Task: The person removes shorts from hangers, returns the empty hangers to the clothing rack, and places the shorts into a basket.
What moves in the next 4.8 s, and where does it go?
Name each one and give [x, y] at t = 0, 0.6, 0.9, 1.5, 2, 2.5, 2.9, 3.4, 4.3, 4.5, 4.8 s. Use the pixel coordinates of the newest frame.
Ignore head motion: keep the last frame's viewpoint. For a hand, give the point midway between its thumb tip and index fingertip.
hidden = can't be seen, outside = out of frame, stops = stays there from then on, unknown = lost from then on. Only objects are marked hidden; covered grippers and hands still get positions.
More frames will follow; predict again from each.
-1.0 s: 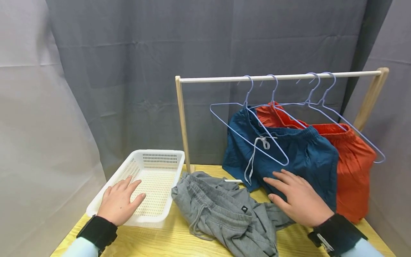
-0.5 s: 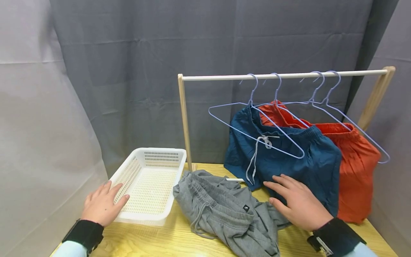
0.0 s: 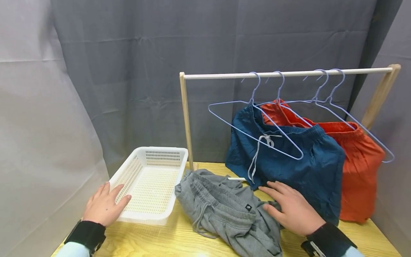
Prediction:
gray shorts: [230, 212] [230, 212] [230, 212] [230, 212] [223, 222] [223, 223] [223, 223] [215, 215] stops
right hand: [264, 195] [241, 190] [229, 187] [214, 190] [215, 197] [218, 202] [217, 203] stops

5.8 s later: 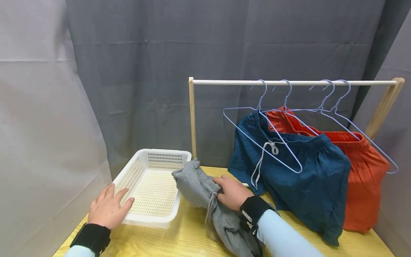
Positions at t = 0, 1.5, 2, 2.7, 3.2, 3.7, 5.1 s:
gray shorts: [217, 206] [179, 167] [160, 155] [142, 141] [139, 145] [144, 154] [157, 179]
right hand: [220, 186] [192, 149] [174, 136] [160, 124] [158, 129] [162, 138] [174, 163]

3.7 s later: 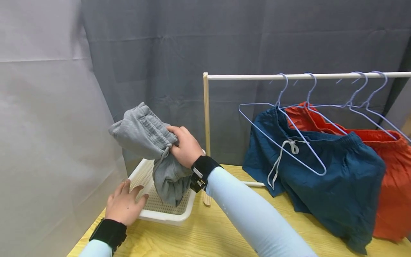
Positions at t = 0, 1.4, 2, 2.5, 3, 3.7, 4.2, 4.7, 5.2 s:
gray shorts: [159, 152] [171, 175] [166, 181] [166, 184] [164, 185] [176, 191] stops
right hand: [176, 135] [188, 160] [184, 170] [179, 182] [176, 188] [176, 180] [187, 179] [205, 186] [239, 190]

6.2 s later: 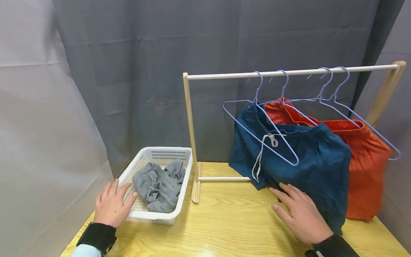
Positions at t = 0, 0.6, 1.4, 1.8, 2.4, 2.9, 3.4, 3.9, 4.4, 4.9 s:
left hand: [142, 186] [168, 174] [194, 135] [199, 127] stops
right hand: [272, 195] [274, 197] [275, 199] [276, 200] [275, 203] [275, 203] [273, 202] [288, 186] [306, 170] [317, 144]

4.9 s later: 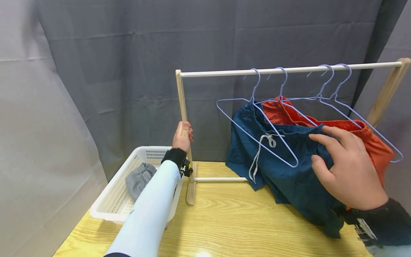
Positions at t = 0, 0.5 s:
right hand: [316, 146] [315, 132]

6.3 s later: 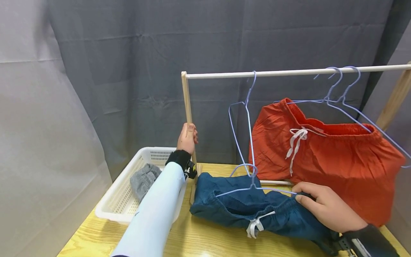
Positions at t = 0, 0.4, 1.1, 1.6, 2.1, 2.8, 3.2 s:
dark teal shorts: [258, 211] [258, 213] [258, 214] [258, 214] [258, 218] [258, 224] [256, 225]
left hand: [200, 126] [201, 126] [192, 129] [210, 167] [215, 184] [217, 199] [216, 199]
right hand: [296, 194] [295, 196] [297, 197] [299, 198] [298, 200] [295, 201] [293, 203]

